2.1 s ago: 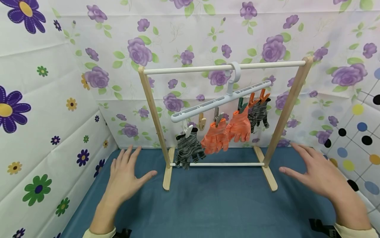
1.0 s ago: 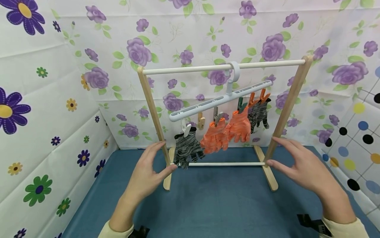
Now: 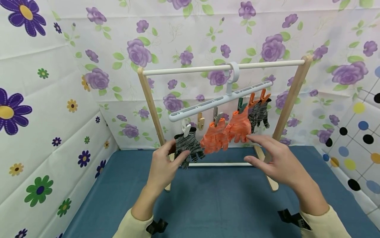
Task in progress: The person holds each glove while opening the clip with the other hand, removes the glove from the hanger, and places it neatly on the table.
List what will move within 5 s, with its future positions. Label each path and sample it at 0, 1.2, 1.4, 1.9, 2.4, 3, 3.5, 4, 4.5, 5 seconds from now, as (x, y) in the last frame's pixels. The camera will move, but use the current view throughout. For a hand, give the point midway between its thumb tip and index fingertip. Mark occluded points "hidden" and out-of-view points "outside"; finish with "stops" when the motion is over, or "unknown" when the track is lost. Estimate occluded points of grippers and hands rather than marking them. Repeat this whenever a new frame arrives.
grey striped glove: (188, 147) (188, 150) (188, 150) (188, 153) (188, 153) (186, 153) (184, 155) (180, 156) (177, 158) (172, 160)
left hand: (184, 150) (184, 144) (184, 144) (184, 143) (184, 144) (180, 146) (178, 147) (174, 149) (170, 150) (166, 152)
right hand: (243, 148) (198, 137) (193, 132) (184, 125) (180, 123) stops

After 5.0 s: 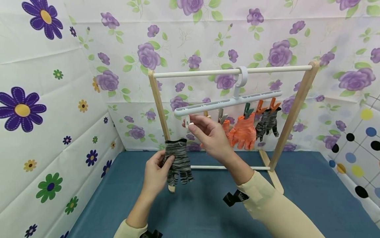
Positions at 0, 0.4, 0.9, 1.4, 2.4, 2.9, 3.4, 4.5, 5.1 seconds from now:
grey striped glove: (178, 161) (174, 162) (170, 163) (160, 165) (143, 169) (133, 173) (128, 181) (122, 199) (117, 201)
left hand: (172, 153) (168, 154) (163, 154) (154, 156) (136, 162) (125, 164) (120, 172) (116, 189) (115, 184)
right hand: (187, 122) (188, 123) (190, 126) (193, 131) (210, 147) (219, 151) (228, 152) (241, 155) (245, 153)

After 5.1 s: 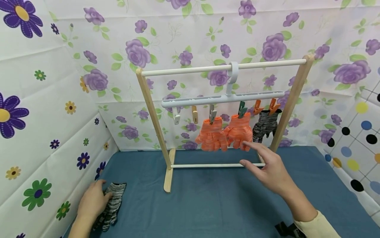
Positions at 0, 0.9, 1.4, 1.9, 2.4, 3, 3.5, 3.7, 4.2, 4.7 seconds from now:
orange glove: (212, 135) (212, 135) (212, 135) (212, 135) (212, 135) (212, 135) (209, 138) (208, 141) (209, 146) (208, 148)
left hand: (109, 186) (142, 164) (158, 157) (174, 148) (188, 140) (203, 130) (207, 133) (207, 134) (208, 137) (208, 137)
right hand: (239, 152) (238, 143) (235, 140) (233, 136) (230, 132) (227, 129) (223, 127) (221, 125) (216, 117) (211, 114)

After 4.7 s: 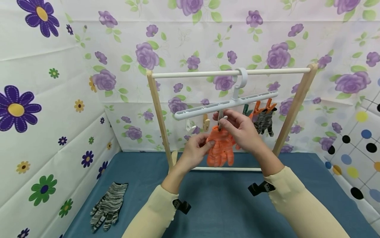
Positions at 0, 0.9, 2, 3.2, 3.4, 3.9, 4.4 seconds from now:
orange glove: (220, 146) (219, 146) (216, 150) (212, 153) (211, 153) (210, 154) (207, 156)
left hand: (213, 140) (212, 141) (209, 143) (207, 147) (206, 147) (205, 148) (201, 150)

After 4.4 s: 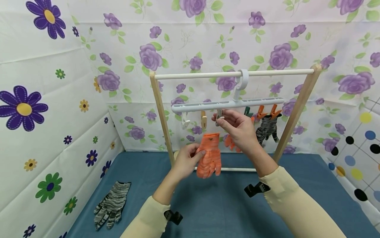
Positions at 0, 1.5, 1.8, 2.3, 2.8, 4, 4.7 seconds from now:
orange glove: (209, 156) (196, 161) (191, 162) (186, 162) (186, 160) (169, 180) (166, 188)
left hand: (204, 150) (188, 156) (182, 158) (173, 160) (163, 164) (148, 184) (147, 189)
right hand: (215, 116) (225, 127) (228, 133) (236, 142) (243, 150) (253, 163) (256, 166)

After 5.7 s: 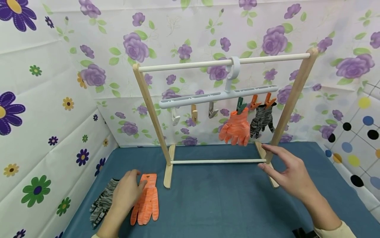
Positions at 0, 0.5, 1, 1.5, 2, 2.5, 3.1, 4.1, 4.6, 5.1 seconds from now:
orange glove: (236, 128) (236, 128) (236, 128) (236, 128) (236, 128) (236, 128) (239, 127) (239, 136) (239, 138) (239, 140)
left hand: (143, 177) (162, 167) (179, 160) (196, 151) (213, 140) (224, 127) (231, 123) (230, 127) (230, 129) (230, 130)
right hand: (257, 154) (260, 151) (261, 149) (262, 147) (265, 144) (263, 141) (258, 133) (244, 114) (239, 109) (235, 106)

